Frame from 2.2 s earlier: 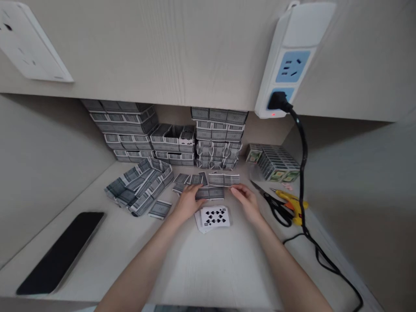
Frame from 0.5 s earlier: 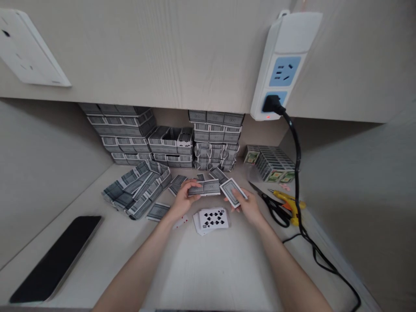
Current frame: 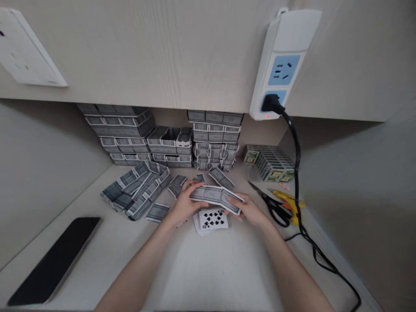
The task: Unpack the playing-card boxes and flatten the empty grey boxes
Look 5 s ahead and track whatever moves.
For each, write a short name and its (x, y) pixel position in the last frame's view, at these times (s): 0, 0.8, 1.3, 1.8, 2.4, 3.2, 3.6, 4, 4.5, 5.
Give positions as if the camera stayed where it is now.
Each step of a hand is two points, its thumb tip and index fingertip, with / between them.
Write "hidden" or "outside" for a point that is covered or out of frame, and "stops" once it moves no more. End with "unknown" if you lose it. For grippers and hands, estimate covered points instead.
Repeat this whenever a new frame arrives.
folded grey card strip: (207, 194) (208, 198) (207, 197) (203, 190) (202, 196) (205, 194) (208, 199) (208, 201) (213, 196) (230, 180)
grey-backed playing card: (232, 202) (230, 206) (231, 205) (228, 201) (223, 198) (222, 194) (224, 197) (224, 204) (225, 201) (240, 188)
ten of spades card: (213, 219) (213, 219) (213, 219) (213, 219) (213, 219) (213, 219) (213, 219) (213, 219) (213, 219) (223, 219)
left hand: (208, 205)/(205, 185) (207, 207)/(207, 189) (207, 206)/(207, 188) (202, 195)/(194, 172) (205, 198)/(203, 194) (209, 197)/(208, 193) (216, 203)/(213, 204) (217, 205)/(214, 205) (208, 194)/(213, 200) (222, 233)/(226, 213)
right hand: (229, 198)/(226, 203) (229, 204)/(223, 209) (229, 201)/(224, 206) (226, 199)/(225, 205) (226, 197)/(225, 199) (231, 192)/(228, 190) (222, 200)/(232, 182) (224, 203)/(214, 206) (229, 199)/(221, 217) (244, 187)/(231, 201)

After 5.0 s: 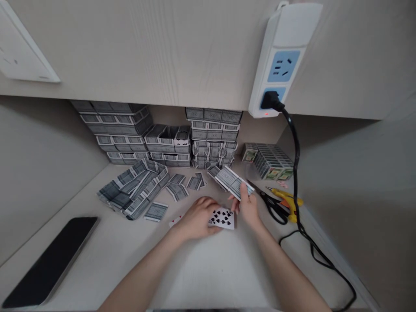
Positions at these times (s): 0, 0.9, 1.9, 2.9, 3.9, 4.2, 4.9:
folded grey card strip: (229, 179) (233, 180) (230, 190) (228, 194) (225, 198) stops
ten of spades card: (222, 218) hidden (203, 197) (204, 202) (206, 202) (206, 202) (206, 187)
left hand: (221, 232)/(225, 212) (208, 196)/(210, 194) (207, 199)/(206, 205) (209, 205)/(208, 209) (207, 195)/(205, 203) (207, 196)/(205, 203) (208, 197)/(195, 177)
right hand: (243, 185)/(230, 200) (241, 186)/(241, 187) (236, 189)/(237, 192) (230, 192)/(234, 200) (222, 200)/(222, 203) (223, 203)/(222, 203) (220, 201)/(217, 202)

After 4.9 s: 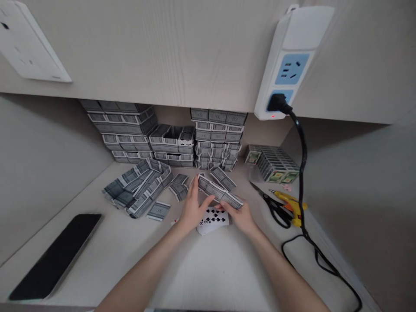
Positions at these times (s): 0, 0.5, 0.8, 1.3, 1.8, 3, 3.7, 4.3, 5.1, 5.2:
folded grey card strip: (228, 197) (227, 202) (228, 201) (228, 202) (217, 200) (230, 181) (234, 182) stops
ten of spades card: (209, 187) (211, 195) (212, 198) (215, 205) (209, 200) hidden hidden hidden hidden hidden
ten of clubs card: (216, 217) (216, 217) (216, 217) (216, 217) (216, 217) (217, 216) (216, 212) (219, 201) (225, 191) (223, 191)
small folded grey card piece: (179, 191) (179, 191) (179, 191) (179, 191) (179, 191) (179, 191) (179, 191) (179, 191) (188, 187) (189, 187)
left hand: (211, 198)/(198, 177) (213, 201)/(204, 179) (210, 199)/(211, 185) (210, 199)/(207, 214) (201, 191)/(202, 211) (220, 233)/(225, 205) (215, 221)/(220, 204) (211, 202)/(214, 191) (196, 187)/(187, 173) (197, 185)/(195, 180)
right hand: (222, 202)/(220, 202) (223, 203)/(219, 197) (222, 205)/(218, 201) (221, 208)/(215, 210) (227, 197)/(218, 209) (237, 190)/(235, 195) (237, 189)/(236, 198) (225, 199)/(226, 196) (232, 192)/(232, 193) (231, 193)/(231, 193)

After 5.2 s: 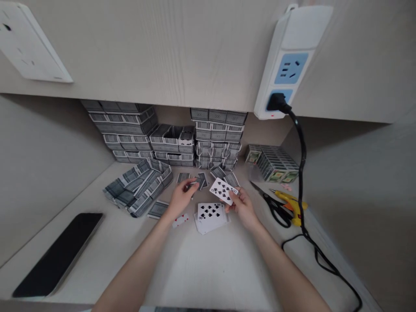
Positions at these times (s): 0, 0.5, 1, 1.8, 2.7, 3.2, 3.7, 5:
ten of clubs card: (224, 191) (218, 195) (221, 188) (217, 194) (213, 200) (213, 202) (214, 202) (228, 190)
small folded grey card piece: (189, 186) (196, 193) (197, 195) (198, 195) (197, 195) hidden hidden hidden
left hand: (197, 184)/(196, 180) (202, 187)/(201, 187) (202, 186)/(201, 188) (201, 186)/(201, 187) (204, 189)/(204, 189) (208, 193)/(209, 192) (209, 194)/(210, 193) (187, 196)/(185, 184)
right hand: (231, 193)/(231, 192) (226, 196)/(223, 193) (233, 192)/(225, 190) (221, 205)/(224, 186) (220, 213)/(222, 188) (218, 214)/(220, 191) (217, 214)/(218, 191) (233, 193)/(236, 194)

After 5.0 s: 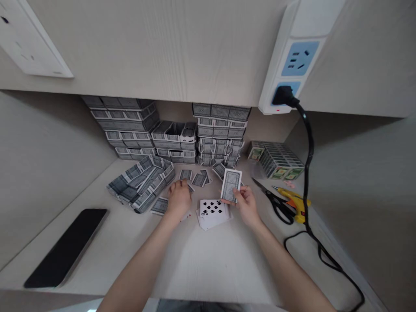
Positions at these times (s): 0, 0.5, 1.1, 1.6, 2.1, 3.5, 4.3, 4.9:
ten of clubs card: (231, 186) (223, 193) (223, 197) (221, 199) (219, 202) (217, 198) (230, 185) (227, 188)
left hand: (189, 193)/(187, 180) (198, 179)/(197, 181) (200, 180)/(198, 181) (201, 183)/(199, 181) (206, 187)/(205, 184) (216, 195)/(207, 191) (203, 192)/(204, 185) (203, 192)/(204, 183)
right hand: (235, 190)/(238, 191) (228, 195)/(224, 193) (225, 197)/(222, 195) (222, 199)/(219, 197) (222, 202)/(219, 201) (224, 197)/(225, 199) (237, 187)/(238, 188) (232, 190)/(234, 190)

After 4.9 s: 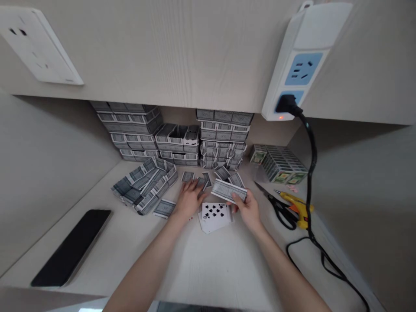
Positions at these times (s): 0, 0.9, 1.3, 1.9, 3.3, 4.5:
ten of clubs card: (229, 192) (229, 191) (233, 191) (234, 189) (241, 187) (239, 187)
small folded grey card piece: (202, 183) (199, 189) (197, 189) stops
nine of spades card: (214, 211) (214, 211) (214, 211) (218, 209) (217, 198) (223, 204)
left hand: (206, 195)/(206, 186) (198, 198)/(198, 181) (194, 198)/(201, 183) (219, 225)/(221, 202) (217, 196)/(219, 200) (222, 203)/(225, 211)
right hand: (234, 194)/(236, 194) (234, 194)/(235, 195) (242, 190)/(241, 193) (246, 189)/(242, 192) (244, 190)/(249, 188) (235, 195)/(234, 195)

